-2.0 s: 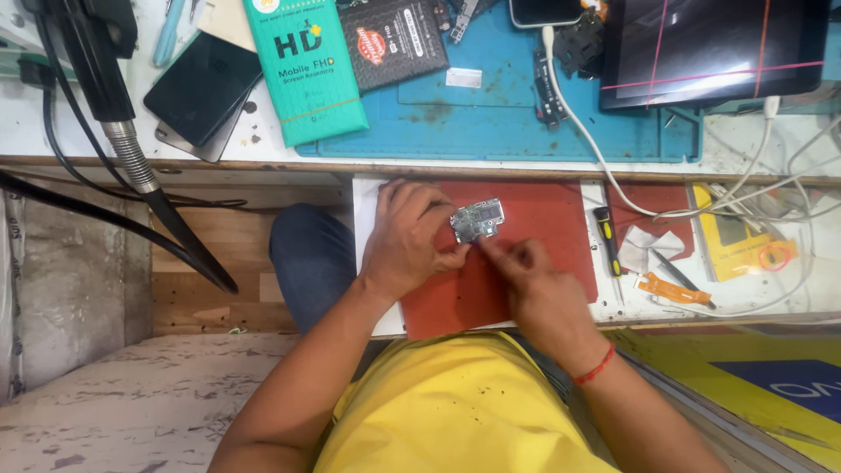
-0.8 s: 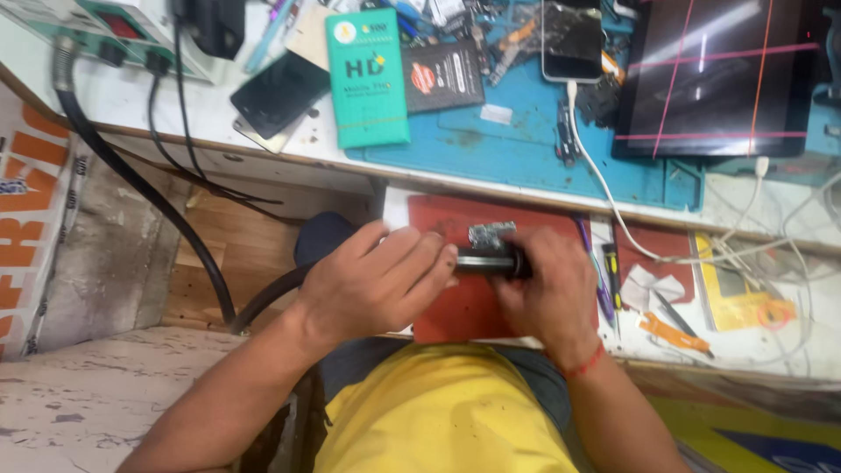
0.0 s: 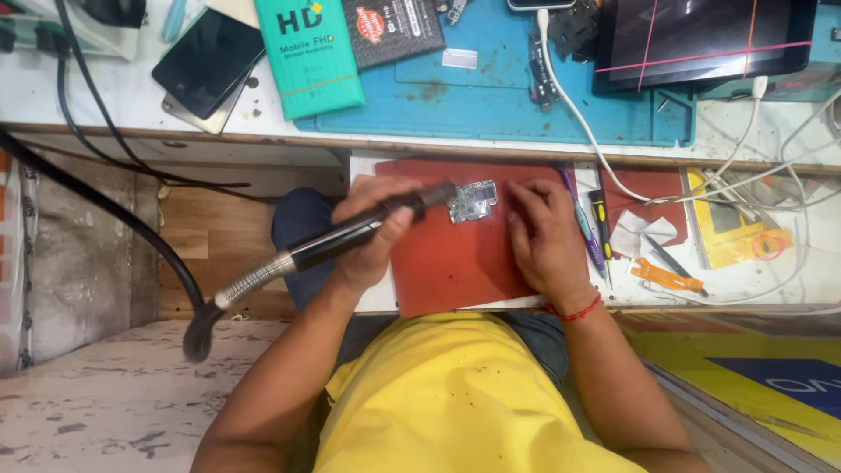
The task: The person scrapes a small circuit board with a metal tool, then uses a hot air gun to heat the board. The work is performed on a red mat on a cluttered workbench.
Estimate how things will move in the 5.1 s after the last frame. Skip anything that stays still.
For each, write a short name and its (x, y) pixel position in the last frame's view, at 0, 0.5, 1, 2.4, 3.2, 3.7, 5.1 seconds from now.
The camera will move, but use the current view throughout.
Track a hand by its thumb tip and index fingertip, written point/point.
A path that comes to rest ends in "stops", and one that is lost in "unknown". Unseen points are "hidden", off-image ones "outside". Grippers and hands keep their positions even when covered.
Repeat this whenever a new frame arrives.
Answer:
black hot air gun with hose: (357, 230) (382, 244) (369, 236) (372, 241) (376, 245) (373, 234) (366, 226)
left hand: (405, 214)/(409, 189) (431, 241)/(425, 209) (423, 232)/(414, 201) (427, 246)/(423, 214) (426, 234)/(420, 210) (427, 229)/(416, 201) (418, 211)/(406, 185)
right hand: (511, 211)/(510, 179) (499, 216)/(495, 179) (495, 220)/(489, 190) (498, 222)/(495, 190) (498, 216)/(494, 186) (507, 216)/(507, 188) (495, 210)/(489, 180)

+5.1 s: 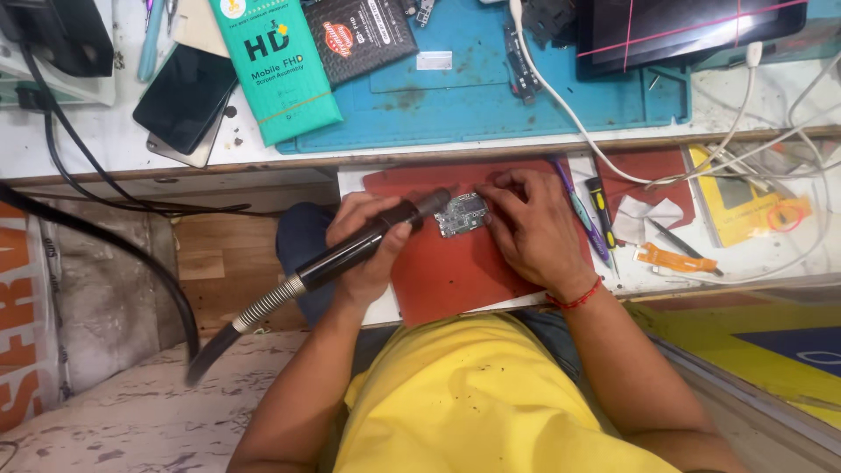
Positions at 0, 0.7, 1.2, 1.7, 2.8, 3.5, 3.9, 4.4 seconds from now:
black hot air gun with hose: (359, 246) (365, 256) (369, 262) (362, 253) (358, 250) (354, 249) (363, 259) (340, 253)
left hand: (408, 225)/(396, 200) (417, 251)/(409, 224) (421, 256)/(416, 230) (409, 241)/(400, 212) (407, 237)/(404, 213) (406, 233)/(398, 210) (416, 243)/(407, 218) (389, 229)/(382, 210)

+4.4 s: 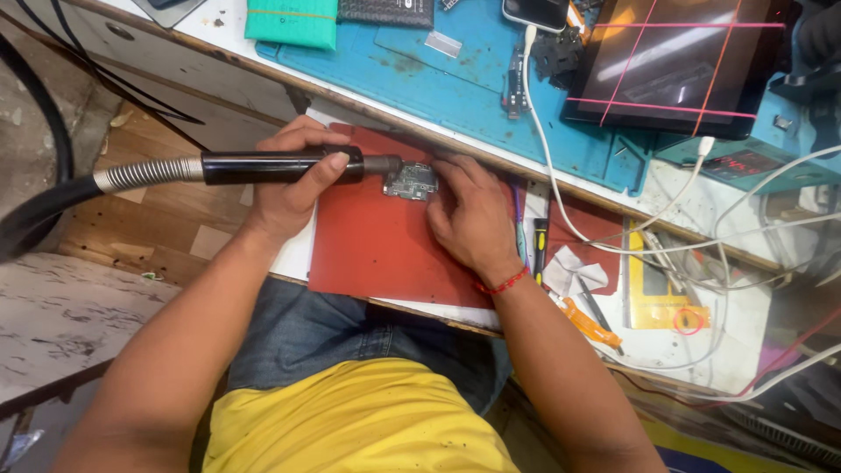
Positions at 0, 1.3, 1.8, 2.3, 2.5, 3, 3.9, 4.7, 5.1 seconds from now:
black hot air gun with hose: (282, 166) (296, 164) (295, 166) (296, 175) (301, 175) (291, 175) (301, 176) (303, 173) (296, 168)
left hand: (343, 161)/(344, 145) (360, 154)/(357, 136) (358, 171)/(357, 150) (359, 184)/(357, 161) (361, 179)/(358, 158) (349, 175)/(349, 155) (358, 185)/(356, 160) (368, 191)/(367, 164) (358, 172)/(352, 149)

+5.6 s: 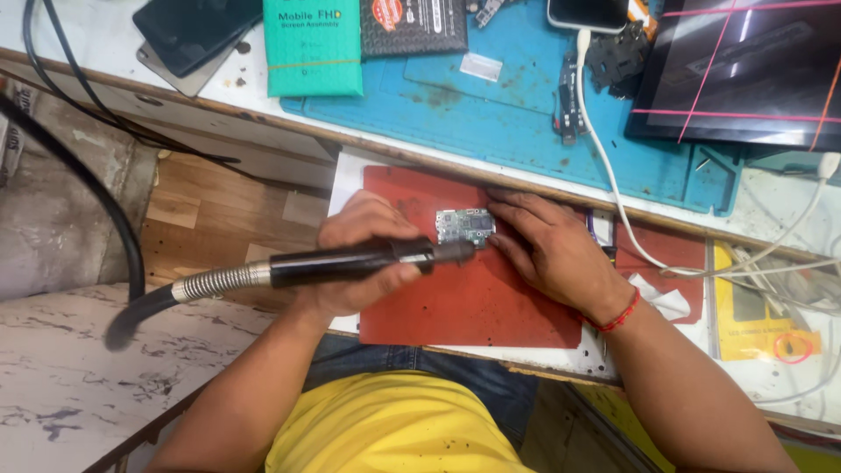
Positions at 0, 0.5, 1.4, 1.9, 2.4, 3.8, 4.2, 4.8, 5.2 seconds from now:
black hot air gun with hose: (351, 263) (349, 262) (361, 267) (347, 249) (341, 241) (348, 248) (349, 247) (344, 252) (351, 263)
left hand: (417, 273)/(411, 238) (412, 272)/(409, 241) (425, 279)/(413, 229) (409, 246)/(401, 218) (403, 237)/(393, 206) (415, 248)/(407, 217) (417, 256)/(410, 217) (408, 250)/(402, 221) (417, 276)/(413, 242)

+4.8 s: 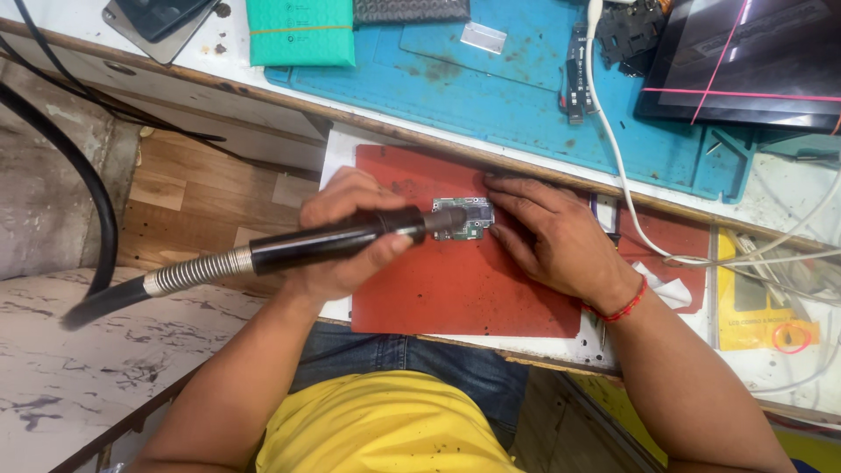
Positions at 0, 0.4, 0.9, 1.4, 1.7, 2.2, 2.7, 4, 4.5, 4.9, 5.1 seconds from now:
black hot air gun with hose: (338, 240) (346, 252) (335, 241) (344, 237) (337, 241) (338, 273) (324, 254) (335, 262) (335, 270) (345, 257) (342, 263)
left hand: (406, 238)/(399, 207) (415, 265)/(411, 229) (407, 242)/(398, 207) (409, 234)/(396, 200) (407, 246)/(397, 208) (404, 296)/(399, 248) (387, 265)/(382, 224) (409, 267)/(400, 231) (406, 284)/(402, 249) (409, 258)/(401, 224) (409, 271)/(403, 231)

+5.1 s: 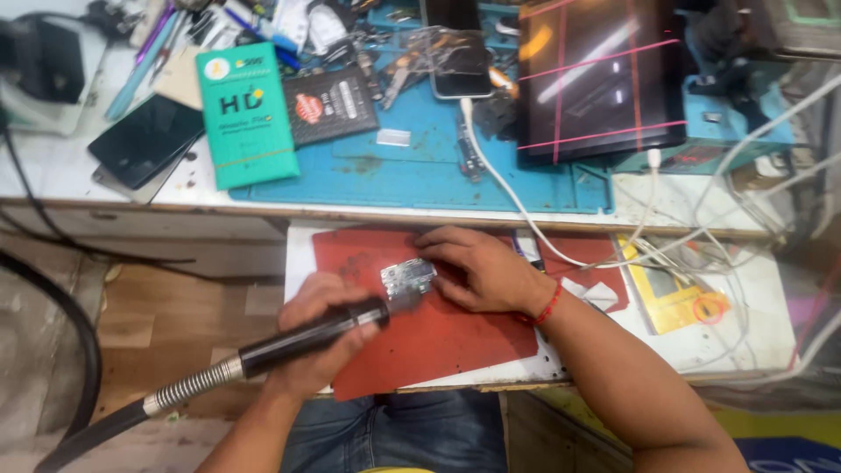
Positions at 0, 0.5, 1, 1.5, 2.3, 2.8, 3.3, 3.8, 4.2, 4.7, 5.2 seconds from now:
black hot air gun with hose: (314, 336) (316, 332) (285, 324) (300, 330) (311, 337) (312, 335) (307, 335) (317, 337) (301, 325) stops
left hand: (373, 331)/(361, 298) (376, 325)/(357, 292) (345, 301)/(326, 276) (356, 315)/(338, 284) (369, 334)/(359, 304) (373, 334)/(358, 295) (372, 348)/(358, 299) (373, 329)/(356, 292) (356, 304)/(340, 278) (356, 304)/(332, 274) (359, 310)/(335, 280)

